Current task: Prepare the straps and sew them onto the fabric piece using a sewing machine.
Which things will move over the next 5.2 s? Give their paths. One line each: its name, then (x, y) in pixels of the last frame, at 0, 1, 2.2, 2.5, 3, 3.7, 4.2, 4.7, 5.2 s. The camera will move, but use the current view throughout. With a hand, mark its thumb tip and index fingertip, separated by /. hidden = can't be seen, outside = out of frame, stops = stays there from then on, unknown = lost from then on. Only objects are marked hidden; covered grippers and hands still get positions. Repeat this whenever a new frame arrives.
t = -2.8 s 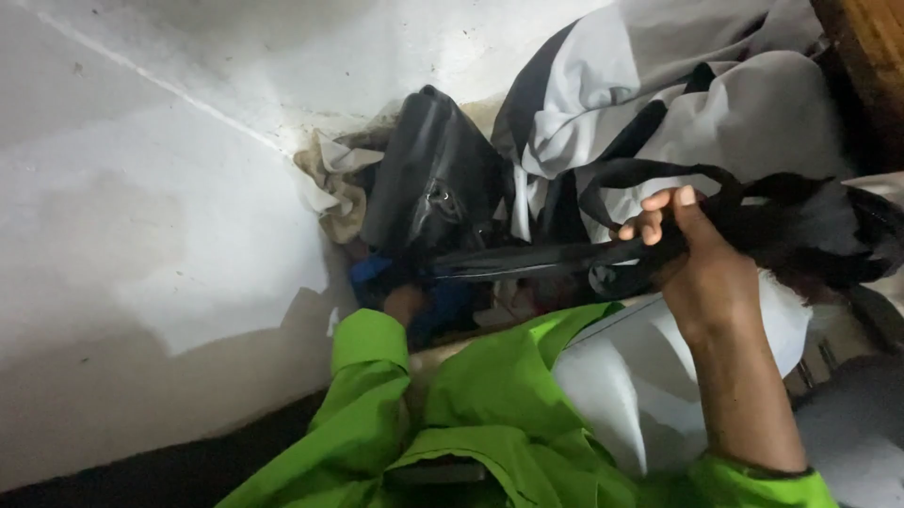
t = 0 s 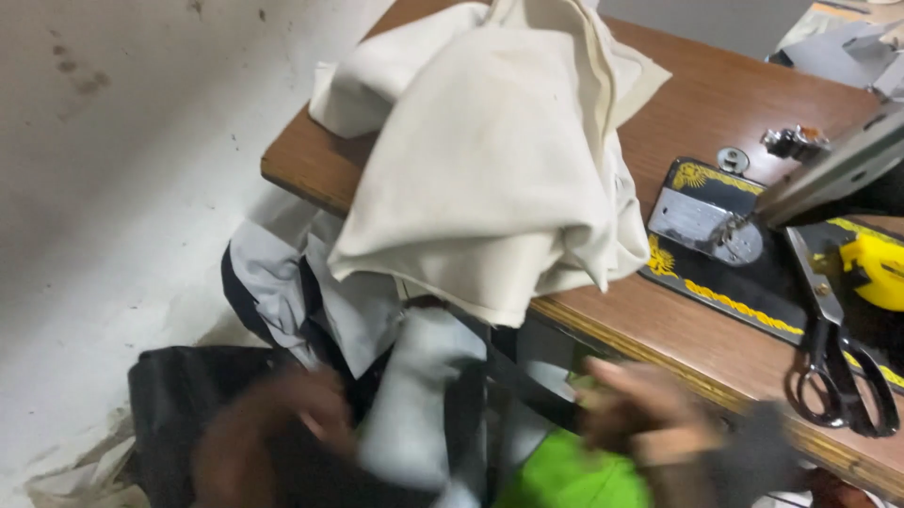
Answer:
long black zipper tape: (544, 402) (638, 203) (518, 299) (516, 288) (425, 211) (439, 253) (439, 263) stops
cream fabric piece: (487, 155) (490, 160) (144, 328) stops
small dark table drawer: hidden hidden hidden hidden (360, 253) (330, 253) (312, 283) (312, 275) (312, 275)
left hand: (295, 430)/(336, 426) (405, 104)/(390, 93) (366, 221)/(378, 213) (364, 203)/(384, 190) (318, 226)/(345, 220) (304, 251)/(275, 273) (279, 310)/(245, 324) (297, 274)/(313, 263) (375, 229)/(367, 229)
right hand: (662, 438)/(594, 370) (616, 83)/(625, 88) (539, 215)/(518, 224) (530, 199)/(516, 209) (368, 206)/(366, 164) (384, 180)/(386, 146) stops

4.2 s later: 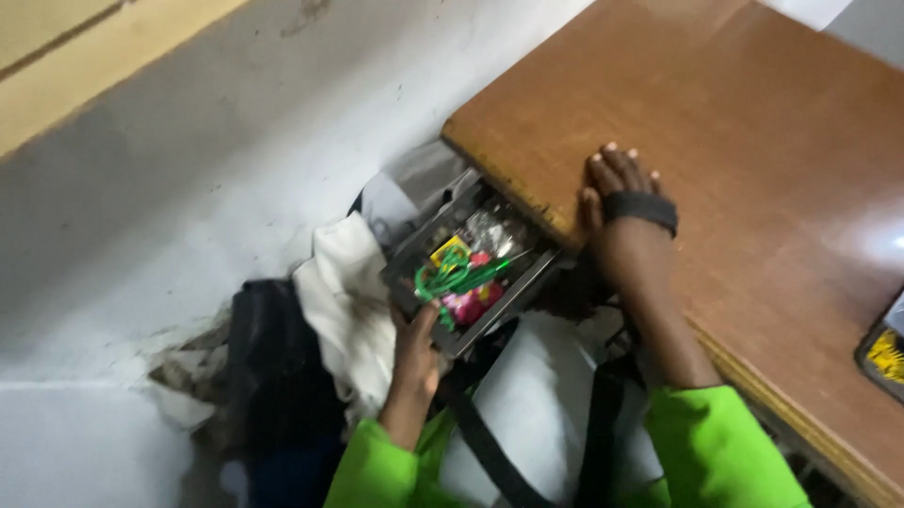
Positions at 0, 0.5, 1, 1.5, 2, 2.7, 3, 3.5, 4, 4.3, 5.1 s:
left hand: (445, 289)/(391, 287) (470, 259)/(490, 253) (522, 228)/(512, 225) (524, 235)/(508, 236) (522, 227)/(511, 221) (519, 254)/(512, 248) (508, 233)/(503, 226) (508, 255)/(511, 233) (518, 246)/(517, 238) (518, 242)/(519, 241) (512, 246)/(503, 234)

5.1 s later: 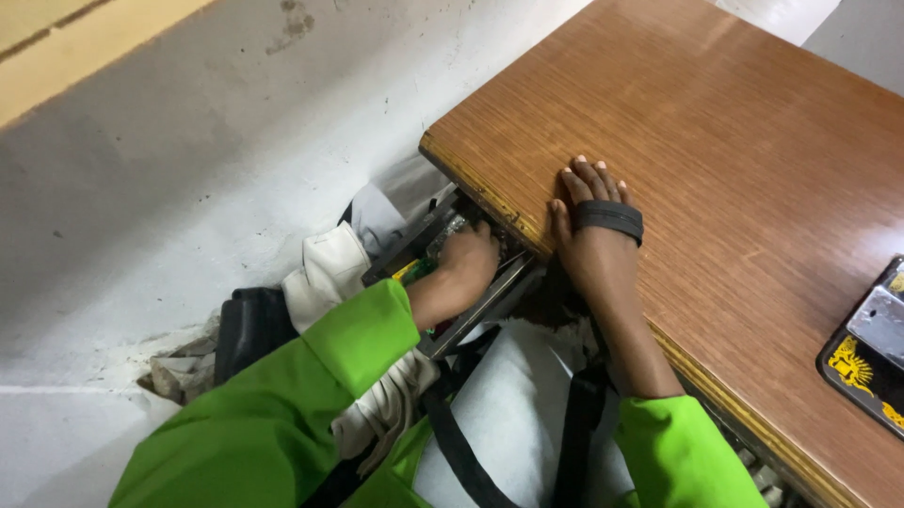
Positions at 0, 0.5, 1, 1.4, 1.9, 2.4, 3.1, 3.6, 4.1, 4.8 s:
long black zipper tape: (572, 296) (573, 293) (574, 294) (612, 316) (635, 325) (629, 333) (627, 332) (626, 330) (628, 330) (623, 336)
bunch of metal zipper sliders: hidden hidden (480, 241) (546, 188) (581, 174) (593, 167) (604, 162) (600, 163) stops
left hand: (492, 258)/(483, 246) (487, 270)/(488, 254) (478, 241)/(482, 242) (556, 176)/(554, 189) (609, 151)/(601, 167) (594, 143)/(598, 161) (585, 108)/(607, 126) (571, 133)/(598, 107) (563, 101)/(582, 83) (490, 264)/(504, 256)
right hand: (553, 205)/(562, 175) (553, 203)/(562, 175) (550, 206)/(561, 176) (629, 226)/(610, 216) (638, 221)/(619, 214) (635, 222)/(616, 220) (637, 222)/(617, 219) (636, 222)/(617, 218) (638, 221)/(615, 219) (629, 223)/(609, 220)

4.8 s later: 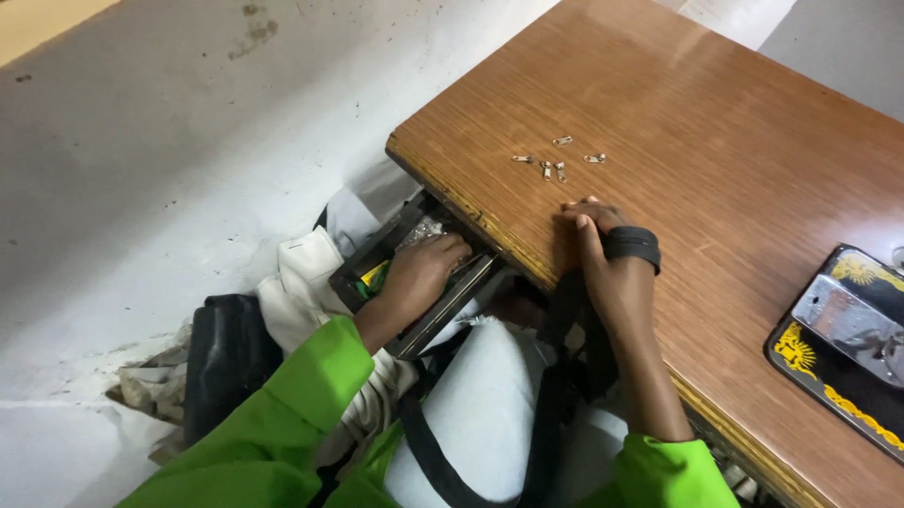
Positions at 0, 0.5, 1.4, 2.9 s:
long black zipper tape: (576, 327) (581, 328) (580, 326) (567, 307)
few metal zipper sliders: hidden (459, 260) (524, 198) (559, 180)
left hand: (456, 262)/(470, 254) (463, 261)/(461, 253) (508, 184)/(516, 165) (393, 196)/(410, 196)
right hand: (579, 216)/(560, 214) (584, 215)/(566, 216) (581, 214)/(564, 214) (561, 204)/(555, 213)

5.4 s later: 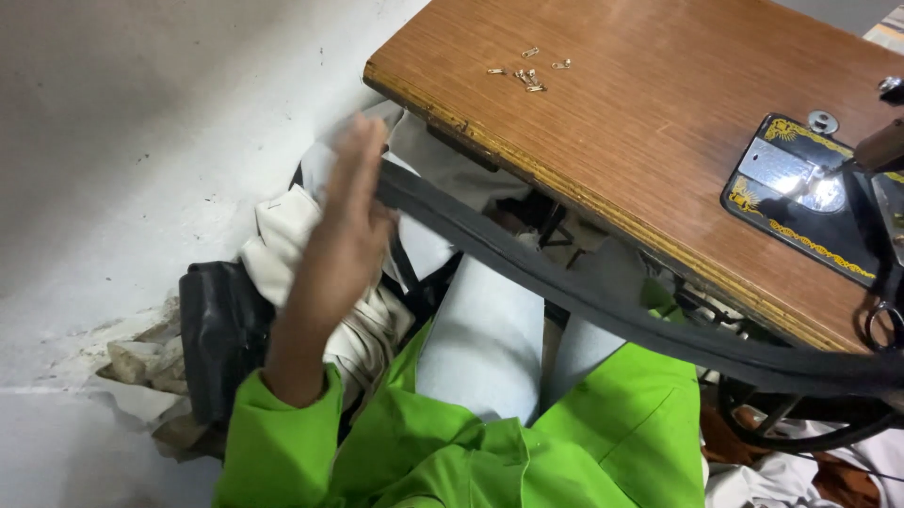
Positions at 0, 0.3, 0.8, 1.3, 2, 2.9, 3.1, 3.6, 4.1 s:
long black zipper tape: (565, 289) (596, 276) (618, 301) (557, 300) (579, 309) (571, 312) (566, 306) (522, 282) (522, 285)
black-handled tailor scissors: (887, 289) (887, 289) (887, 289) (887, 289) (887, 289) (896, 267) (886, 288) (632, 381) (577, 383)
left hand: (376, 224)/(373, 118) (554, 355)/(573, 389) (600, 369)/(628, 402) (580, 339)/(606, 318) (584, 375)/(609, 338) (587, 360)/(608, 334) (579, 345)/(598, 327) (535, 304)/(548, 287) (542, 315)/(539, 295)
right hand: (861, 429)/(865, 339) (553, 424)/(588, 302) (642, 362)/(652, 281) (580, 413)/(581, 397) (592, 391)/(590, 386) (875, 325)/outside (863, 333)/(861, 354) (632, 482)/(605, 436) (572, 477)/(570, 431)

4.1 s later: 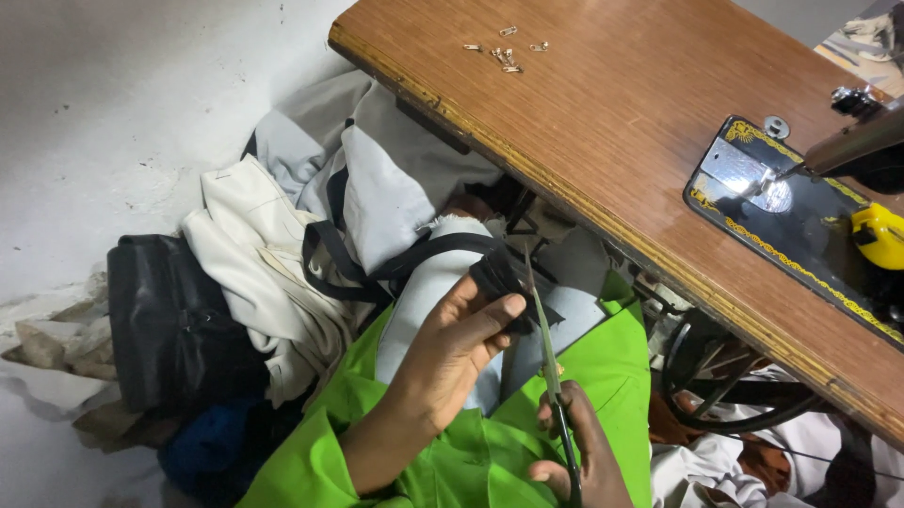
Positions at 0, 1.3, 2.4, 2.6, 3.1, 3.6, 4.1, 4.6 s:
long black zipper tape: (497, 271) (503, 294) (507, 285) (510, 292) (524, 298) (531, 282) (518, 260) (530, 273)
black-handled tailor scissors: (552, 374) (747, 335) (820, 267) stops
single metal zipper slider: hidden hidden hidden (518, 68) (572, 100) (570, 255) (572, 308) (547, 334)
left hand: (517, 303)/(514, 282) (531, 320)/(537, 317) (542, 330)/(543, 326) (541, 340)/(542, 341) (546, 415)/(515, 392) (532, 339)/(513, 331) (530, 298)/(529, 295) (544, 328)/(544, 292)
right hand: (539, 467)/(536, 419) (722, 358)/(717, 349) (528, 77)/(535, 56) (524, 73)/(523, 67) (575, 98)/(579, 100) (581, 249)/(578, 239) (574, 317)/(566, 300) (552, 341)/(542, 344)

